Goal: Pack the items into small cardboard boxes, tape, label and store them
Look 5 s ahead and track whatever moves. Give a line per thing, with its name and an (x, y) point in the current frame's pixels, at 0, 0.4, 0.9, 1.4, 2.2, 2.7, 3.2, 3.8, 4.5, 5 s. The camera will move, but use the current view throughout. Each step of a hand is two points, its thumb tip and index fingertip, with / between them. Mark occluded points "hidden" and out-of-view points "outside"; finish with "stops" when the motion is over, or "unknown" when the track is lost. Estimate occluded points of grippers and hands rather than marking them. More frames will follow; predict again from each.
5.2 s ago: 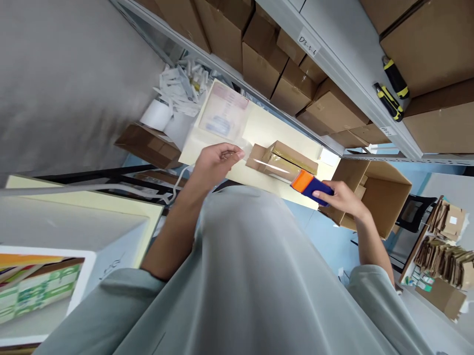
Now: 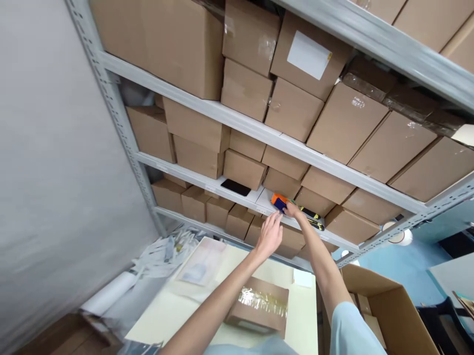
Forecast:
small cardboard box: (261, 306) (261, 306) (269, 300) (266, 305) (266, 305) (266, 308) (276, 304) (295, 295) (258, 306) (262, 297)
orange and blue tape dispenser: (292, 236) (285, 206) stops
left hand: (278, 226)/(283, 215) (249, 273)/(251, 260) (250, 297)/(243, 287) (258, 299)/(246, 294) (265, 301)/(263, 282) (251, 295)/(248, 292) (261, 303)/(259, 292) (267, 302)/(271, 284) (228, 319)/(233, 307) (242, 288)/(240, 280)

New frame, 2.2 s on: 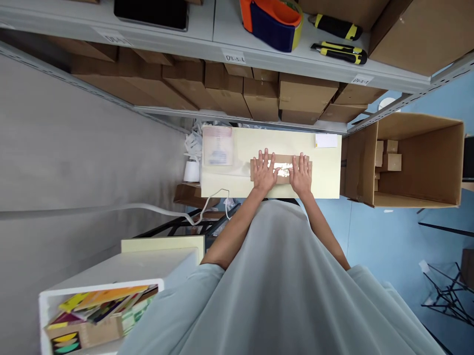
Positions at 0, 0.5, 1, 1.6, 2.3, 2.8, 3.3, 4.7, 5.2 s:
small cardboard box: (281, 169) (284, 169) (291, 166) (309, 160) (277, 168) (278, 162) (278, 167) (287, 152) (287, 152)
left hand: (278, 167)/(274, 152) (264, 164)/(262, 161) (274, 170)/(271, 161) (277, 171)/(278, 157) (252, 180)/(254, 172) (251, 162)/(249, 155) (244, 165)/(244, 166) (211, 156)/(208, 145) (220, 160)/(223, 153)

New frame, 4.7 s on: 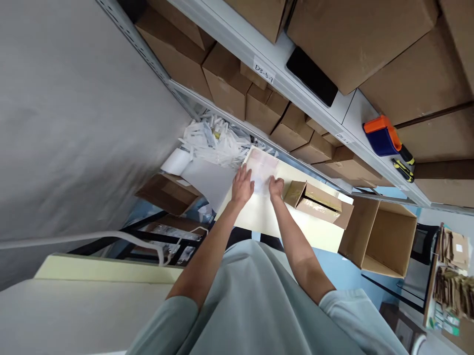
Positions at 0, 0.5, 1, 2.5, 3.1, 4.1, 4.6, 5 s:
small cardboard box: (317, 204) (317, 204) (317, 204) (314, 200) (312, 205) (316, 206) (317, 212) (320, 213)
flat pink item in translucent bag: (260, 171) (260, 171) (283, 208) (381, 232) (330, 213) (318, 205) (308, 208) (313, 209)
left hand: (254, 182)/(253, 170) (260, 189)/(264, 182) (281, 197)/(261, 169) (315, 213)/(317, 214) (305, 224)/(312, 224) (306, 227)/(314, 227) (303, 232)/(313, 231) (307, 233)/(314, 233)
right hand: (272, 175)/(274, 177) (271, 175)/(271, 179) (304, 214)/(303, 217) (389, 245)/(378, 234) (342, 219)/(333, 209) (331, 209)/(323, 199) (316, 208)/(311, 202) (323, 207)/(317, 199)

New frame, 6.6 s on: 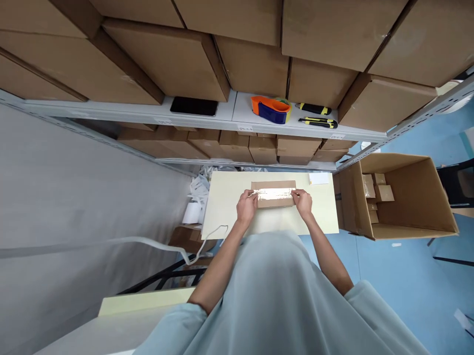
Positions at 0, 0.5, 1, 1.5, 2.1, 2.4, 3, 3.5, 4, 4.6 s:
orange and blue tape dispenser: (271, 108) (271, 108) (271, 108) (271, 108) (265, 105) (266, 105) (264, 178) (272, 202) (268, 219) (282, 233)
left hand: (255, 197)/(259, 197) (256, 193)/(252, 188) (257, 194)/(255, 190) (257, 201)/(256, 196) (250, 150)/(261, 138) (238, 165)/(247, 154) (249, 201)/(250, 199) (233, 220)/(232, 203) (229, 230)/(236, 224) (233, 228)/(239, 231)
right hand: (293, 193)/(291, 192) (294, 192)/(292, 189) (295, 194)/(294, 192) (295, 204)/(294, 203) (267, 112)/(270, 102) (267, 114)/(270, 105) (253, 197)/(258, 188) (252, 223)/(257, 212) (271, 232)/(274, 233) (280, 249)/(286, 243)

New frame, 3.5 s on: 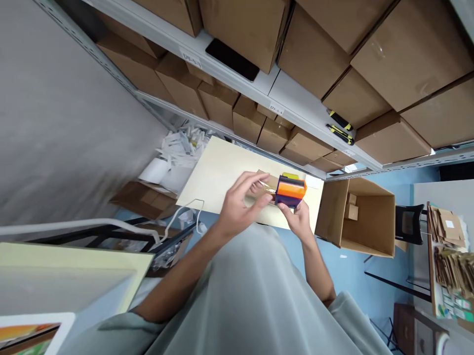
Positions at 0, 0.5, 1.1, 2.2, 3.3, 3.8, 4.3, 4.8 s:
orange and blue tape dispenser: (290, 190) (289, 204) (281, 222) (277, 189) (282, 195) (319, 210) (306, 209) (308, 197)
left hand: (271, 194)/(272, 178) (277, 201)/(280, 198) (251, 203)/(253, 207) (249, 180)/(247, 183) (253, 184)/(251, 183) (253, 184)/(251, 183) (255, 183)/(252, 183) (305, 199)/(308, 198)
right hand: (278, 203)/(276, 195) (286, 216)/(289, 218) (281, 235)/(286, 231) (274, 190)/(285, 196) (274, 195)/(280, 201) (319, 212)/(320, 216) (299, 210)/(300, 211) (306, 204)/(308, 200)

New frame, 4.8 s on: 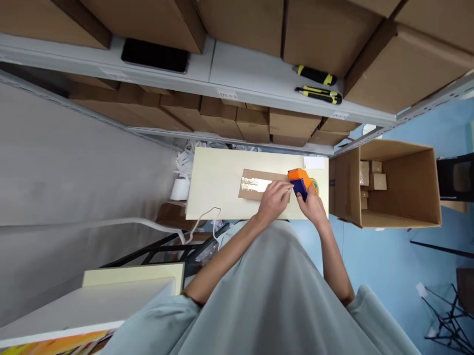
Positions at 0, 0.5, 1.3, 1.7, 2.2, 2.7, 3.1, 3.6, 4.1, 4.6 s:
small cardboard box: (263, 185) (263, 185) (263, 185) (267, 183) (269, 185) (268, 187) (257, 172) (246, 180) (243, 172) (238, 179)
orange and blue tape dispenser: (302, 183) (257, 89) (256, 69) stops
left hand: (291, 189)/(296, 187) (259, 133)/(254, 102) (237, 194)/(231, 183) (253, 186)/(243, 180) (261, 185)/(245, 185) (250, 185)/(247, 185) (234, 176)/(232, 165) (225, 177)/(225, 165) (222, 172)/(224, 163) (202, 185)/(206, 174)
right hand: (299, 193)/(303, 187) (259, 106)/(261, 104) (289, 180)/(293, 169) (280, 188)/(291, 183) (276, 186)/(294, 181) (282, 186)/(288, 183) (271, 189)/(281, 184) (256, 203)/(263, 202) (256, 191)/(262, 196) (252, 134)/(262, 135)

